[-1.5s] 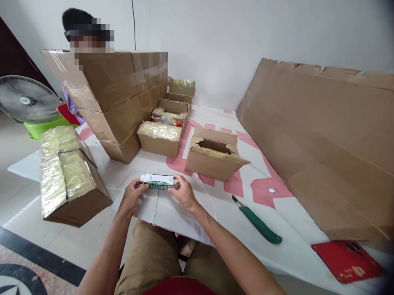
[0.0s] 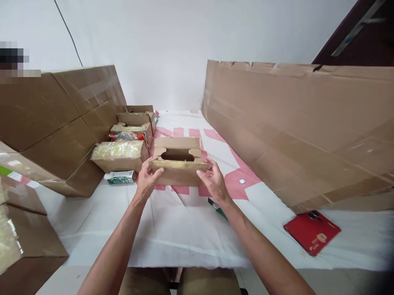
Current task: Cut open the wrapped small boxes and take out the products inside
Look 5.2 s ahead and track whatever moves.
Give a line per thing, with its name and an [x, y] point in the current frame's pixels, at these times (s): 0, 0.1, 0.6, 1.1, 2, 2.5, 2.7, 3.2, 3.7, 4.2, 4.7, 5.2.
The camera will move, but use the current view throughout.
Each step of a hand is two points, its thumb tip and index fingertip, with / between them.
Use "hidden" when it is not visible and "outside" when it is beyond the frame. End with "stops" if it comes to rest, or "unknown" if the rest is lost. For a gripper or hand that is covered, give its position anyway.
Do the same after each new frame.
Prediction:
small cardboard box with yellow tape: [178, 166] [173, 174] [168, 207] [169, 209] [101, 191] [106, 181] [107, 177] [119, 160] [116, 161] stops
small cardboard box with yellow tape: [26, 247] [26, 247] [26, 247] [26, 247] [26, 247] [26, 247] [26, 247] [26, 247] [26, 247] outside [132, 216] [158, 218]
small cardboard box with yellow tape: [120, 156] [120, 156] [120, 156] [120, 156] [120, 156] [120, 156] [120, 156] [127, 136] stops
left hand: [162, 166]/[155, 158] [154, 178]/[148, 170] [141, 214]/[125, 199] [142, 220]/[131, 204] [111, 210]/[94, 206] unknown
right hand: [198, 169]/[205, 157] [198, 182]/[204, 168] [208, 177]/[202, 167] [199, 228]/[195, 195] [121, 200]/[130, 171] [127, 200]/[139, 175] [134, 194]/[140, 177] [142, 192]/[143, 177] [142, 188]/[143, 176] [44, 249]/[47, 226] [162, 186]/[152, 190] [204, 199]/[197, 192]

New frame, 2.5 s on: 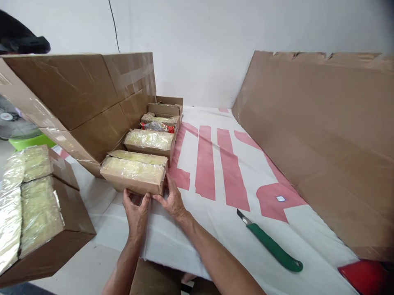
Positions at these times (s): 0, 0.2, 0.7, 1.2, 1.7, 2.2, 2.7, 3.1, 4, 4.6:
small cardboard box with yellow tape: [135, 173] [137, 170] [147, 153] stops
small cardboard box with yellow tape: [40, 229] [40, 229] [40, 229] [40, 229] [42, 223] [160, 217] [191, 227] stops
green utility knife: [271, 243] [271, 243] [271, 243] [271, 243] [271, 243] [271, 243] [271, 243] [254, 231] [177, 212] [202, 219]
small cardboard box with yellow tape: [150, 143] [150, 143] [157, 130] stops
right hand: [152, 196]/[165, 172] [158, 191]/[165, 174] [166, 189]/[168, 175] [166, 186]/[168, 173] [80, 229]/[82, 206] [198, 192]/[181, 192] [245, 216]/[232, 205] [259, 239]/[255, 228] [183, 213]/[182, 211] [214, 217]/[225, 229]

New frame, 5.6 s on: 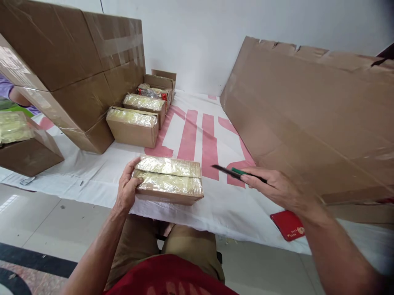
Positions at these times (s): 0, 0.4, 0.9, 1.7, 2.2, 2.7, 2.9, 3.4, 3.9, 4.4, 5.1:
small cardboard box with yellow tape: [169, 180] [169, 180] [169, 181] [168, 182] [167, 180] [166, 178] [166, 180] [173, 173] [184, 158] [200, 157] [200, 157]
green utility knife: [238, 173] [217, 189] [226, 199] stops
red food pouch: hidden hidden hidden [167, 179] [166, 179] [162, 178] [169, 167] [231, 140] [253, 163] [170, 226] [126, 199]
left hand: [141, 177]/[138, 158] [138, 180]/[134, 172] [137, 184]/[132, 183] [140, 192]/[132, 192] [138, 189]/[133, 192] [138, 188]/[132, 192] [139, 186]/[131, 189] [157, 184]/[151, 178] [175, 164]/[165, 152] [141, 228]/[146, 195] [109, 201]/[113, 191]
right hand: [237, 175]/[233, 179] [215, 190]/[215, 185] [204, 191]/[201, 189] [180, 167]/[178, 158] [171, 169]/[174, 177] [173, 174]/[172, 180] [176, 161]/[175, 165] [234, 148]/[235, 143] [257, 175]/[249, 171] [179, 207]/[183, 209] [151, 201]/[149, 193]

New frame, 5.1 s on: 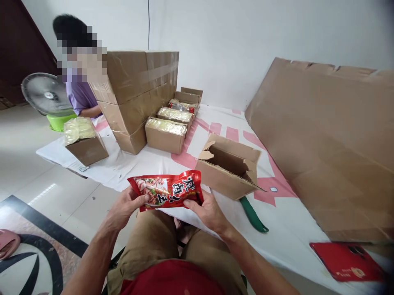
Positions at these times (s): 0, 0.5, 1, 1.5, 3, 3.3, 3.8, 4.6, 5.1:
small cardboard box with yellow tape: [228, 167] [228, 167] [228, 167] [228, 167] [214, 186] [213, 187] [213, 186] [224, 186] [224, 192]
small cardboard box with yellow tape: [85, 142] [85, 142] [85, 142] [85, 142] [85, 142] [85, 142] [85, 142] [139, 165] [196, 179]
red food pouch: [166, 191] [160, 149] [163, 146] stops
left hand: [151, 191]/[151, 184] [150, 149]/[148, 147] [152, 151]/[145, 143] [184, 173]/[181, 161] [191, 176]/[188, 169] [177, 168]/[173, 160] [147, 173]/[147, 167] [121, 160]/[116, 154] [186, 184]/[175, 167]
right hand: [183, 198]/[180, 192] [169, 158]/[171, 154] [172, 157]/[175, 152] [224, 212]/[217, 204] [253, 191]/[245, 171] [229, 202]/[237, 177] [226, 198]/[234, 176] [245, 195]/[249, 175] unknown

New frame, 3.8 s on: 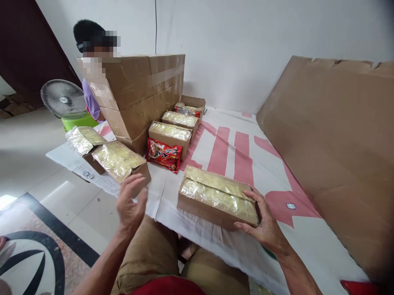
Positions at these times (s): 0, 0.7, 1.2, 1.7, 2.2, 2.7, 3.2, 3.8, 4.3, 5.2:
small cardboard box with yellow tape: [218, 200] [230, 200] [230, 210] [229, 225] [140, 181] [152, 163] [155, 159] [166, 146] [173, 136] [175, 133]
small cardboard box with yellow tape: [121, 165] [138, 174] [199, 192] [232, 190] stops
left hand: [144, 185]/[145, 178] [120, 168]/[116, 161] [187, 197]/[176, 177] [166, 182]/[165, 174] [102, 179]/[109, 175] [151, 181]/[139, 170] unknown
right hand: [232, 217]/[241, 190] [255, 215]/[260, 191] unknown

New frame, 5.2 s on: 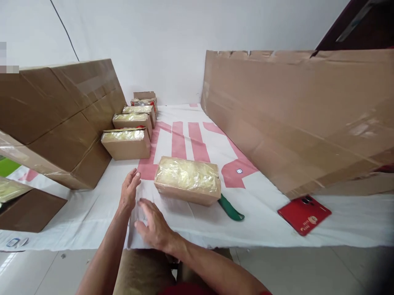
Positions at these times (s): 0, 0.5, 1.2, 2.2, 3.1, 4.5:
small cardboard box with yellow tape: [188, 180] [185, 183] [161, 200] [158, 203] [162, 201] [162, 203]
green utility knife: [230, 208] [230, 208] [217, 195] [148, 196] [159, 191] hidden
left hand: [139, 172]/[136, 168] [159, 178]/[156, 168] [122, 201]/[119, 187] [130, 210]/[131, 187] [131, 210]/[131, 187] [132, 208]/[127, 187]
right hand: [139, 221]/[135, 202] [209, 194]/[212, 180] [219, 200]/[217, 192] [156, 195]/[154, 194] [174, 189]/[176, 199] unknown

